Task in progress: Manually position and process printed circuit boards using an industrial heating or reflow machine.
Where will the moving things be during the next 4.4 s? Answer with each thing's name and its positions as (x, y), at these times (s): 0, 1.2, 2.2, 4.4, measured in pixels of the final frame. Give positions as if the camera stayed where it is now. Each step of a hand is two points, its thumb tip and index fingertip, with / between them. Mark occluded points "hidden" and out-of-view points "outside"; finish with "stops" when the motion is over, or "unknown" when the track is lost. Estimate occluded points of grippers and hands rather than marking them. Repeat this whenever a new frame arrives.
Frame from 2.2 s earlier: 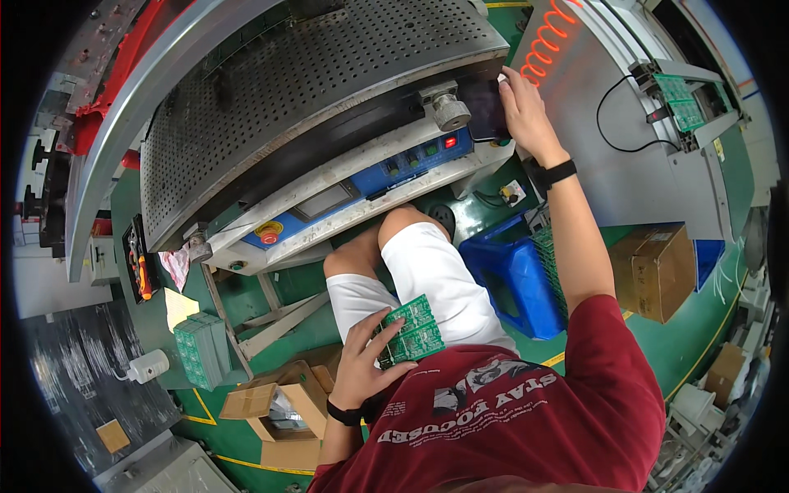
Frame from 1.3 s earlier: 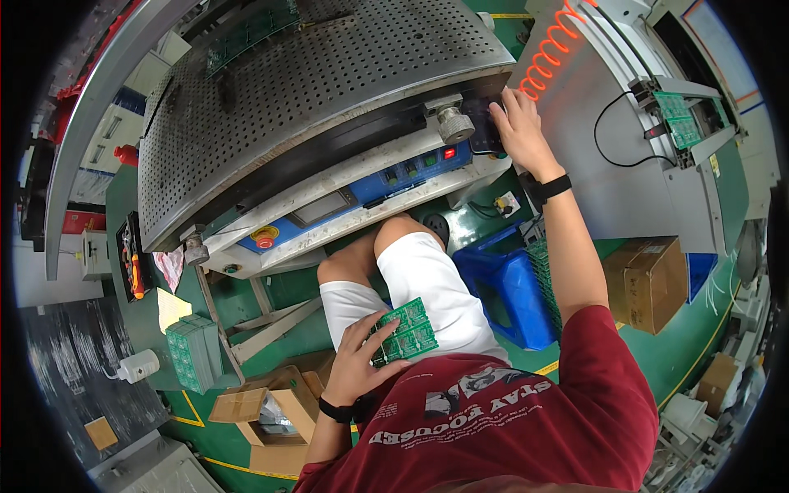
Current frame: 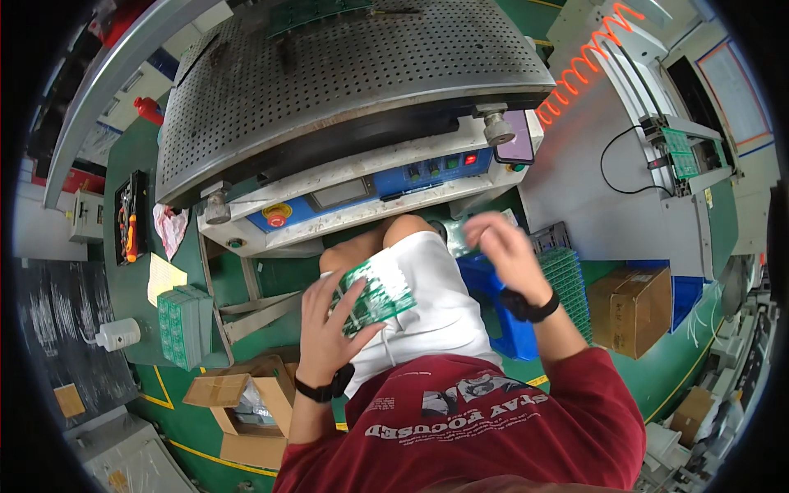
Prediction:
green printed circuit board: (374, 292) (361, 311) (321, 268) (306, 5)
green printed circuit board: (318, 11) outside (365, 91) (354, 102)
left hand: (377, 324)/(362, 282) (323, 327)/(332, 328) (276, 305)/(280, 294) (253, 17)/(246, 4)
right hand: (481, 234)/(469, 231) outside (393, 123)/(367, 48) outside

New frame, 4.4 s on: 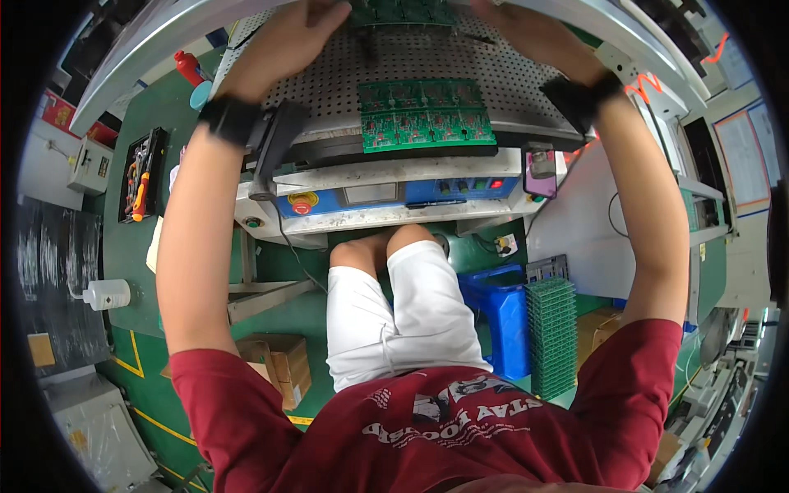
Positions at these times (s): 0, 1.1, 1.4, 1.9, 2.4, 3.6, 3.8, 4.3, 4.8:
green printed circuit board: (425, 115) (420, 233) (430, 280) (462, 342) (531, 339) (553, 384) (552, 385) (562, 386) hidden
left hand: (352, 6)/outside (339, 282)/(349, 255) (364, 351)/(373, 311) (390, 409)/(393, 366) (476, 367)/(482, 348) (384, 279)/(391, 277) (384, 278)/(391, 275) (380, 285)/(386, 278) (340, 262)/(334, 267)
right hand: (485, 7)/outside (481, 237)/(492, 220) (443, 329)/(439, 313) (448, 398)/(435, 390) (528, 365)/(519, 368) (555, 386)/(551, 393) (554, 387)/(550, 395) (574, 383)/(563, 392) (457, 325)/(452, 335)

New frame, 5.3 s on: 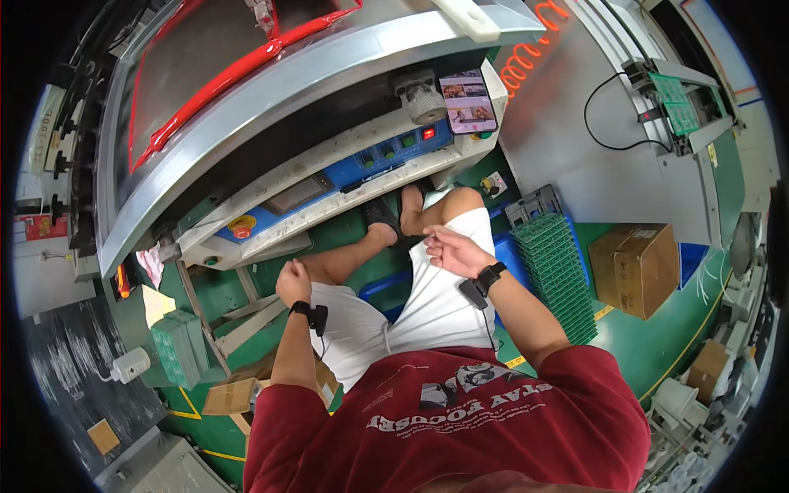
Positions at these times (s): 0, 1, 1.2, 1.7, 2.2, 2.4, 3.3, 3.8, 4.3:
right hand: (441, 227)/(426, 233) (431, 219)/(407, 224) stops

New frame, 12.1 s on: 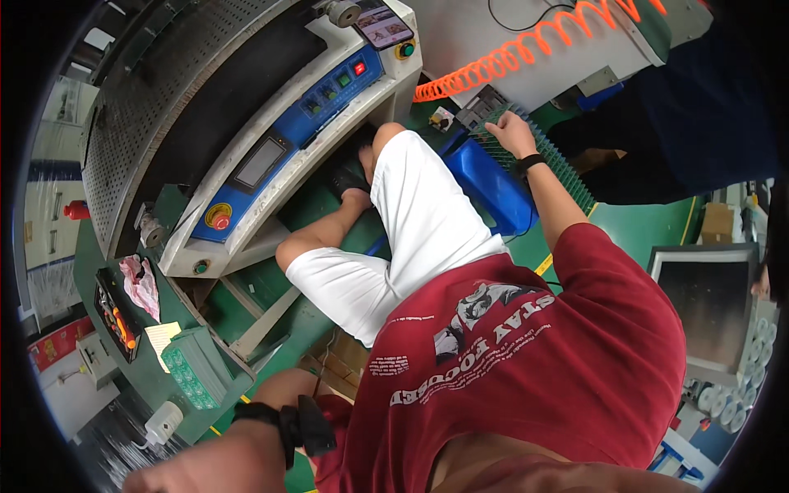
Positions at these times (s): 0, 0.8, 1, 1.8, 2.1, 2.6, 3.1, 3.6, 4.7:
green printed circuit board: (496, 128) (471, 96) (445, 91) (366, 136) (355, 143) (414, 137) outside stops
right hand: (487, 125)/(502, 128) (507, 120)/(512, 130) (499, 130)/(496, 141) (454, 166)/(451, 174) (453, 183)/(444, 191) (465, 174)/(473, 180) outside stops

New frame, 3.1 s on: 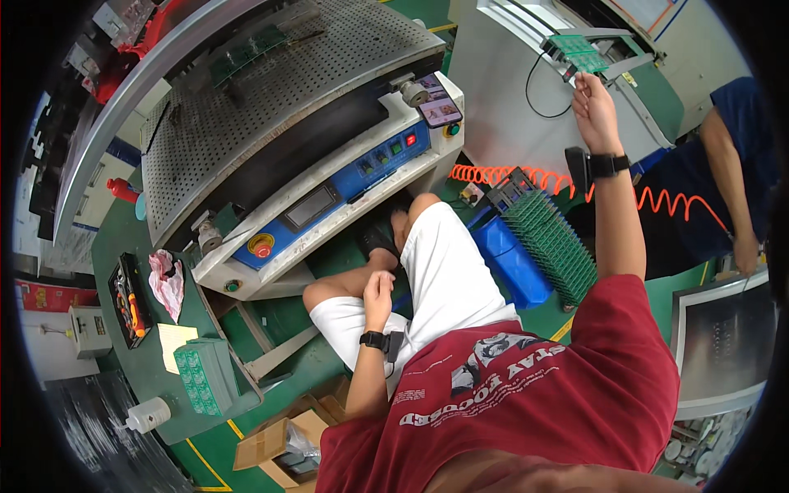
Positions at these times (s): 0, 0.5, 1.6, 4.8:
right hand: (585, 75)/(578, 79) (584, 77)/(579, 80) (586, 74)/(581, 76) (417, 266)/(413, 269)

